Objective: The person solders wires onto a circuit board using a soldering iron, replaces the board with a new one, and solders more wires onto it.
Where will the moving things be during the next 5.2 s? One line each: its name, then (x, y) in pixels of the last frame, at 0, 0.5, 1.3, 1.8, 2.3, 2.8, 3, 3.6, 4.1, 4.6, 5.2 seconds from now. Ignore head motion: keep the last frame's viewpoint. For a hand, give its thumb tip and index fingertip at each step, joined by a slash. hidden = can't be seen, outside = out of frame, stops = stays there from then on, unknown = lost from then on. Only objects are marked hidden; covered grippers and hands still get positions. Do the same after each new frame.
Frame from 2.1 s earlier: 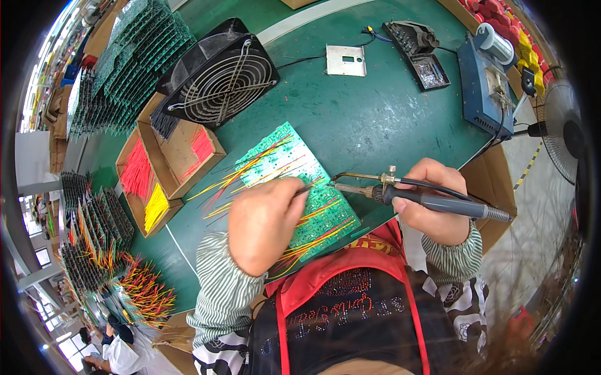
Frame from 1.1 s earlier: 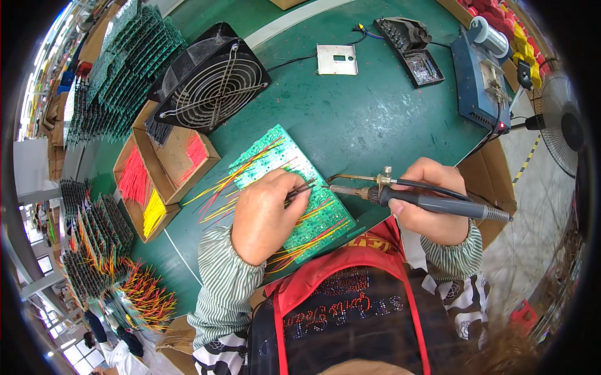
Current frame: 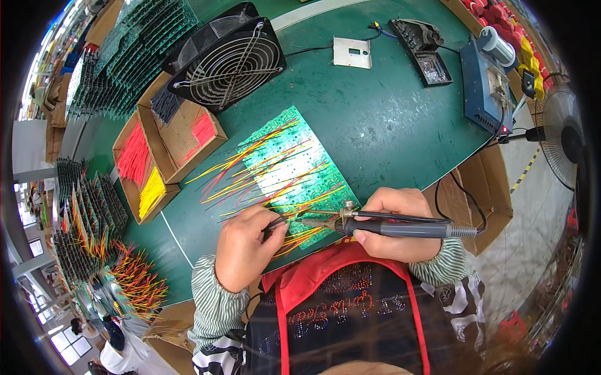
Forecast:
grey soldering iron: (390, 227) (404, 225) (407, 220) (409, 222) (403, 222) (416, 220) (422, 218) (419, 214) (431, 211) (433, 207) (442, 217)
bunch of short black wires: (273, 226) (279, 223) (289, 217) (274, 222) (286, 218) (263, 219) (273, 216) (303, 208) (312, 202) (322, 197) (319, 199)
left hand: (283, 228)/(278, 222) (262, 220)/(257, 215) (298, 219)/(292, 214) (284, 218)/(277, 214) (296, 218)/(289, 213) (271, 212)/(265, 210) (251, 203)/(245, 201) (313, 209)/(306, 205) (269, 192)/(266, 187) (329, 199)/(324, 193) (323, 201)/(318, 195)
right hand: (360, 234)/(370, 222) (377, 232)/(387, 220) (379, 226)/(390, 215) (382, 227)/(393, 217) (375, 227)/(386, 216) (389, 225)/(399, 213) (395, 222)/(404, 211) (393, 216)/(404, 207) (407, 215)/(416, 205) (409, 208)/(418, 200) (420, 220)/(429, 210)

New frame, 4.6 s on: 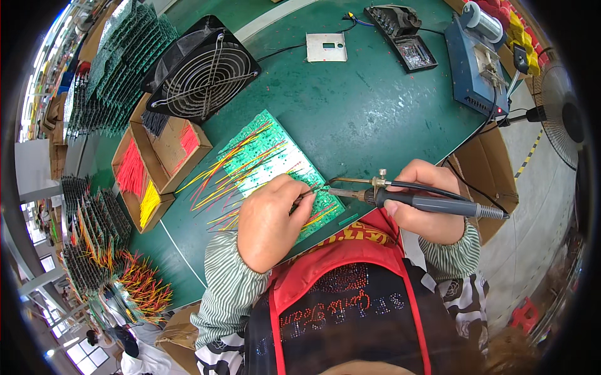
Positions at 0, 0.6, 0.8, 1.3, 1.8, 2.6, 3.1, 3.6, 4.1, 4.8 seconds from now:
grey soldering iron: (415, 201) (425, 212) (415, 235) (384, 251) (383, 246) (396, 241) (409, 237) (411, 232) (417, 221) (413, 181)
bunch of short black wires: (301, 198) (298, 200) (288, 217) (267, 254) (268, 254) hidden hidden hidden hidden hidden
left hand: (309, 199)/(303, 194) (302, 202)/(296, 196) (262, 221)/(257, 216) (281, 249)/(276, 246) (281, 249)/(277, 247) (293, 241)/(288, 240) (286, 234)/(281, 232) (311, 232)/(306, 230) (306, 232)/(303, 226) (163, 112)/(157, 113)
right hand: (388, 204)/(399, 195) (401, 216)/(411, 204) (390, 240)/(400, 226) (356, 256)/(365, 246) (354, 253)/(364, 241) (367, 245)/(378, 235) (385, 242)/(395, 230) (386, 238)/(395, 226) (392, 227)/(402, 215) (391, 187)/(400, 177)

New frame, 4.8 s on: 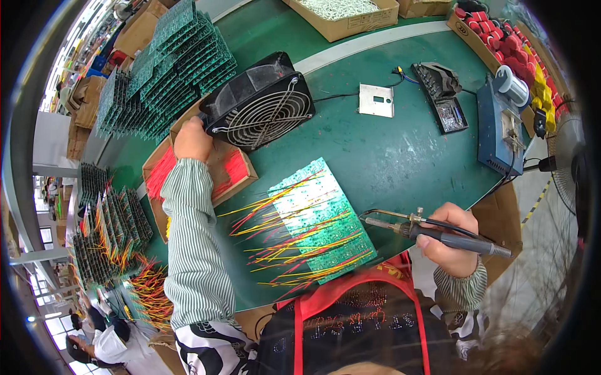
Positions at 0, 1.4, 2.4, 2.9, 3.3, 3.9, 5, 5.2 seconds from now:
grey soldering iron: (438, 236) (446, 270) (443, 246) (431, 219) (423, 206) (423, 210) (406, 202) (372, 203)
bunch of short red wires: hidden hidden hidden (233, 169) (238, 165) (231, 157) (312, 225) (336, 244)
left hand: (206, 128)/(200, 127) (350, 260)/(346, 258) (329, 268)/(326, 265) (223, 163)/(218, 160) (239, 162)/(233, 161) (233, 157)/(230, 154) (254, 203)/(258, 192) (321, 248)/(332, 238)
right hand: (421, 240)/(428, 232) (427, 273)/(435, 265) (424, 249)/(432, 239) (409, 220)/(418, 213) (401, 209)/(410, 201) (401, 211)/(410, 203) (381, 202)/(390, 191) (343, 208)/(352, 193)

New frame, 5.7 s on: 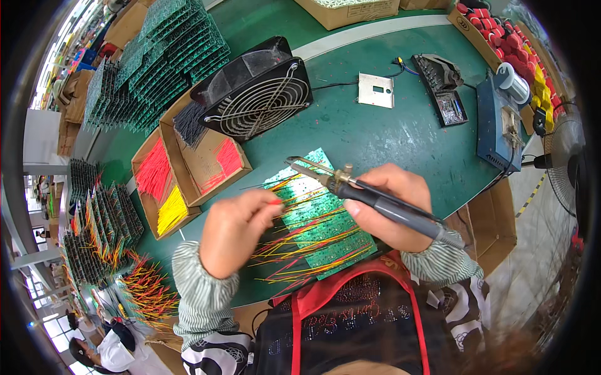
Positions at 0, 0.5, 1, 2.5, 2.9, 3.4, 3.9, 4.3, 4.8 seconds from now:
grey soldering iron: (377, 200) (371, 203) (365, 201) (396, 193) (402, 189) (409, 187) (416, 183) (420, 185) (393, 222)
bunch of short red wires: (273, 202) (261, 203) (261, 203) (261, 179) (289, 186) (290, 185) (305, 176) (305, 178) (276, 222)
left hand: (279, 213)/(278, 207) (271, 205)/(267, 201) (270, 203)/(266, 199) (276, 188)/(271, 187) (298, 185)/(293, 181) (296, 183)/(291, 180) (314, 176)/(307, 176) (312, 178)/(307, 177) (282, 225)/(278, 220)
right hand: (349, 208)/(358, 190) (339, 207)/(350, 198) (334, 206)/(344, 196) (366, 196)/(375, 185) (372, 192)/(380, 181) (380, 188)/(388, 179) (388, 185)/(396, 177) (394, 187)/(402, 178) (365, 226)/(375, 217)

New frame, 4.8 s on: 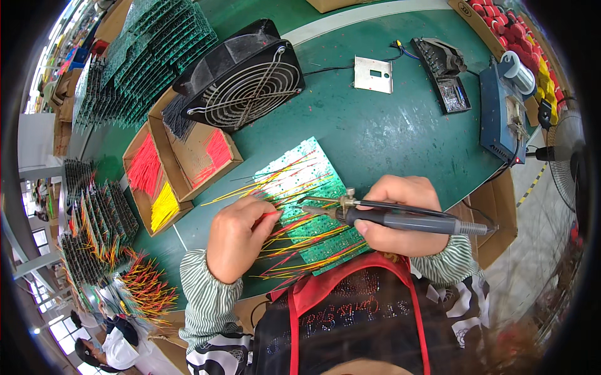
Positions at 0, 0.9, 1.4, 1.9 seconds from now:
grey soldering iron: (393, 218) (388, 217) (395, 215) (410, 213)
bunch of short red wires: (269, 215) (259, 214) (283, 208) (284, 201)
left hand: (276, 218)/(271, 214) (269, 216)/(265, 213) (290, 211)/(285, 208) (286, 204)/(282, 200)
right hand: (363, 223)/(374, 213) (358, 221)/(368, 211) (364, 218)/(374, 208) (380, 214)/(391, 204)

